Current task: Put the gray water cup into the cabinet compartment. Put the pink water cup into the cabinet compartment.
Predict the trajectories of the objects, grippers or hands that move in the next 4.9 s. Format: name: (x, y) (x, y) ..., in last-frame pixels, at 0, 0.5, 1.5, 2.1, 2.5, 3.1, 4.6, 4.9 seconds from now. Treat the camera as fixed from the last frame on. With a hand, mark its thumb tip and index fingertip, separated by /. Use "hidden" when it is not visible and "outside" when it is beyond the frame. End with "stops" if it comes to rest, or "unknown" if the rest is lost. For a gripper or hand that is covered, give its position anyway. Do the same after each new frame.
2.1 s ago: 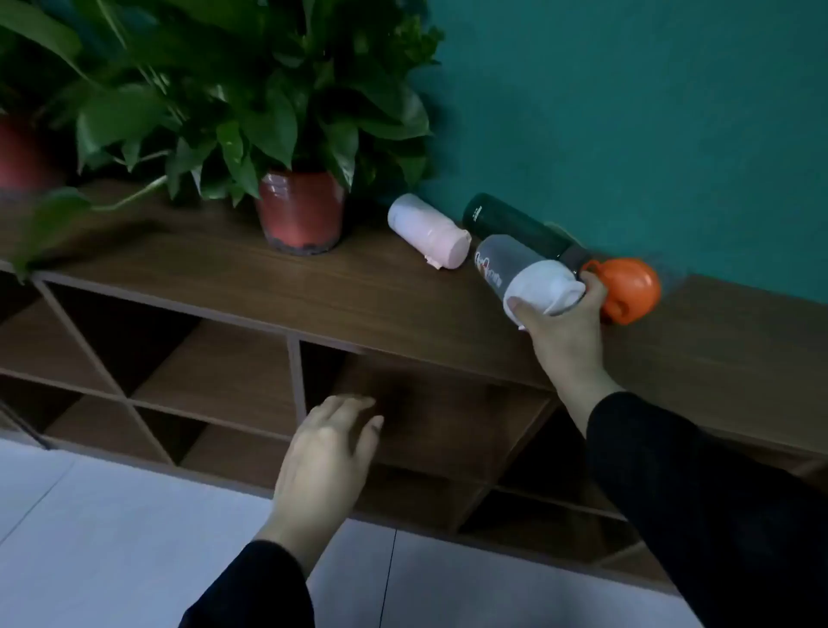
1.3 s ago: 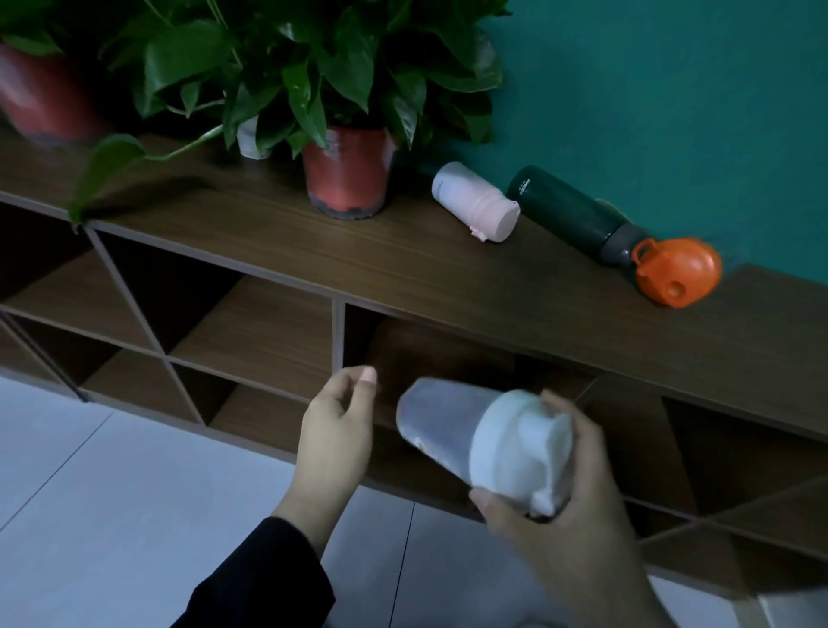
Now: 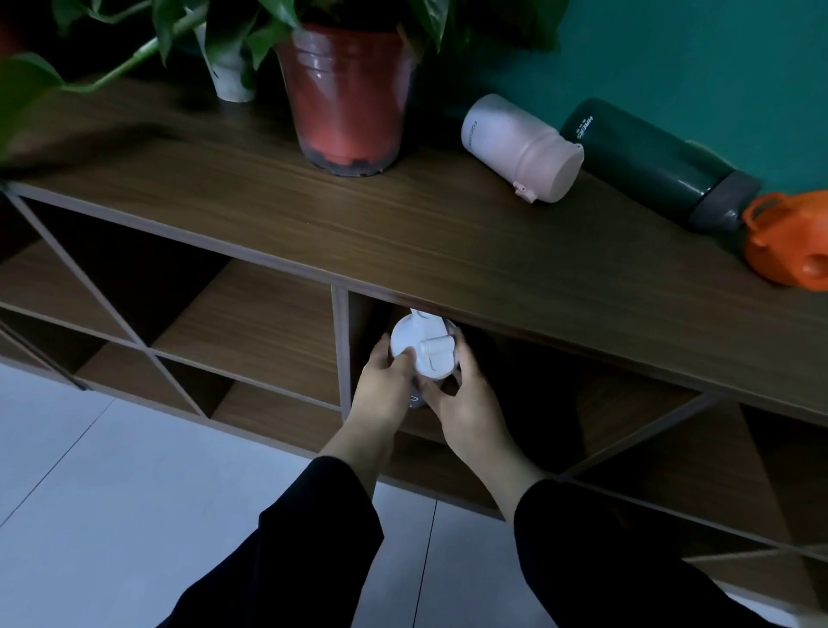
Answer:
small pink water bottle: (521, 149) (521, 149) (521, 145) (737, 543) (535, 434) (513, 386) (504, 384) (504, 384)
left hand: (406, 346)/(391, 331) (385, 357)/(402, 369) (355, 252)/(394, 267) (491, 413)/(530, 437) (506, 433)/(481, 407) (501, 419)/(520, 385) (609, 377)/(609, 305) (599, 366)/(607, 313)
right hand: (414, 379)/(443, 328) (489, 416)/(507, 467) (517, 146)/(555, 151) outside (523, 450)/(576, 401) (482, 391)/(515, 359) outside (753, 258)/(823, 175)

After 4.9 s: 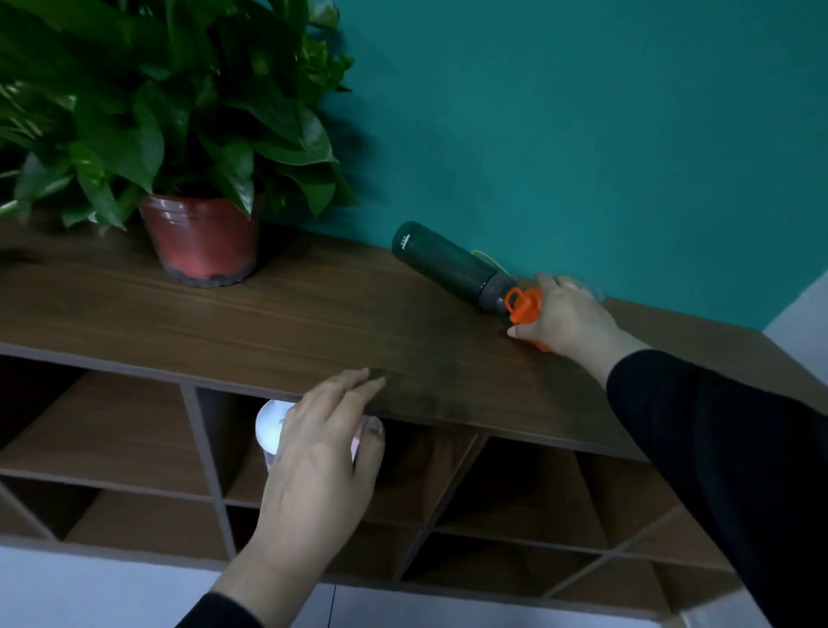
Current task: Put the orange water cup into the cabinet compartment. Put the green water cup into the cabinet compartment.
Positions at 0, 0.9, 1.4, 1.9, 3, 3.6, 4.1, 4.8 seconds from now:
clear shaker cup with orange lid: (536, 312) (558, 446) (578, 568) (515, 496) (497, 463) stops
dark green water bottle: (453, 265) (453, 265) (453, 265) (453, 265) (453, 265) (453, 265) (451, 266) (484, 252)

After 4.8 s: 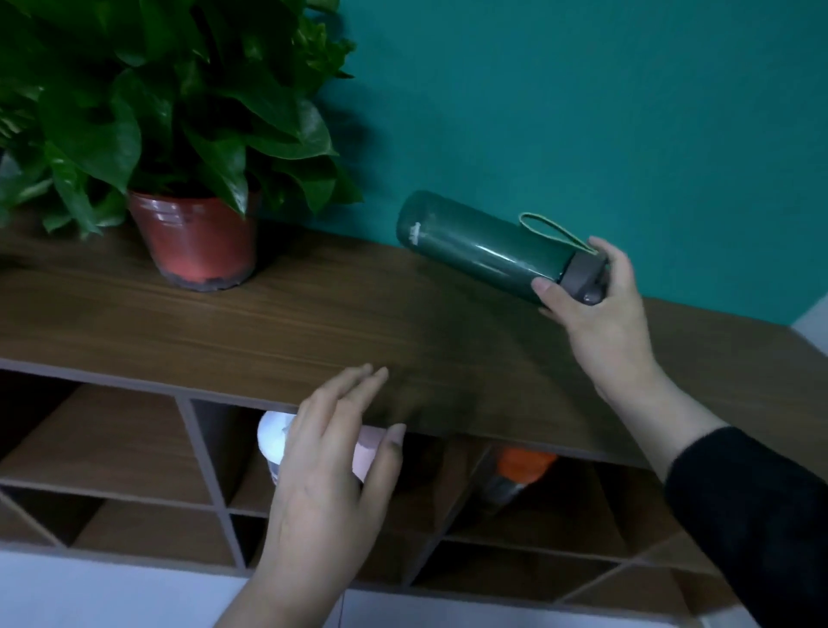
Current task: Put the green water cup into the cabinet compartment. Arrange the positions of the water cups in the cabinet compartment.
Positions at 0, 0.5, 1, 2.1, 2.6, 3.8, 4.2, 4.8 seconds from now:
clear shaker cup with orange lid: (514, 477) (514, 477) (514, 477) (514, 477) (514, 477) (533, 473) stops
dark green water bottle: (499, 249) outside (615, 522) (596, 484) (598, 493) stops
left hand: (398, 429)/(386, 365) outside/(609, 574) (601, 591)/(587, 512) (623, 536)/(599, 465) (530, 546)/(531, 537) (504, 506)/(494, 463) (510, 509)/(501, 474) (350, 529)/(344, 495)
right hand: (529, 280)/(579, 241) outside/(748, 595) (589, 495)/(630, 457) (618, 504)/(619, 481) (589, 532)/(585, 535) (533, 507)/(538, 474) (535, 516)/(539, 486) (398, 542)/(398, 508)

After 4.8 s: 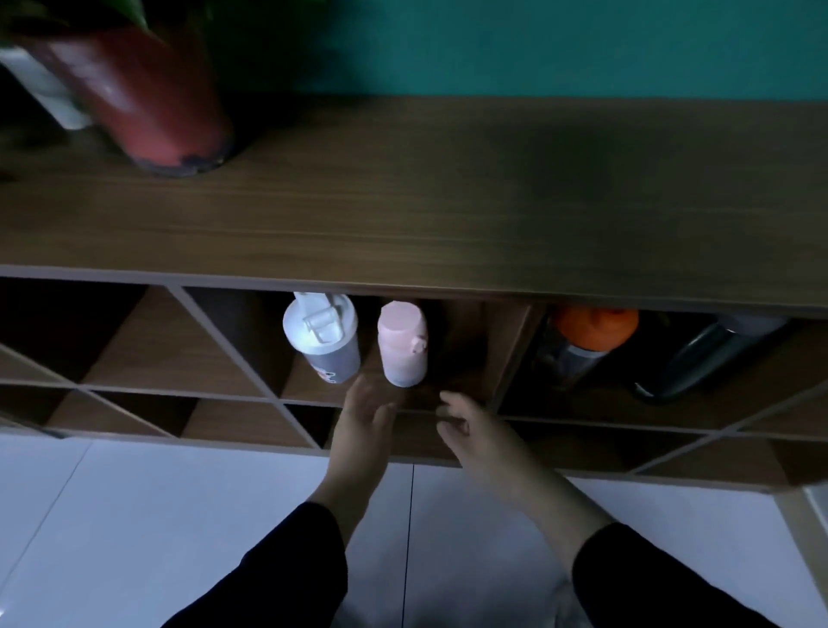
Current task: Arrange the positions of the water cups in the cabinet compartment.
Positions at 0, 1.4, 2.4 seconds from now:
left hand: (389, 409)/(380, 379) (315, 393)/(315, 379) (299, 348)/(319, 334)
right hand: (438, 420)/(438, 388) (385, 398)/(385, 380) (342, 380)/(354, 332)

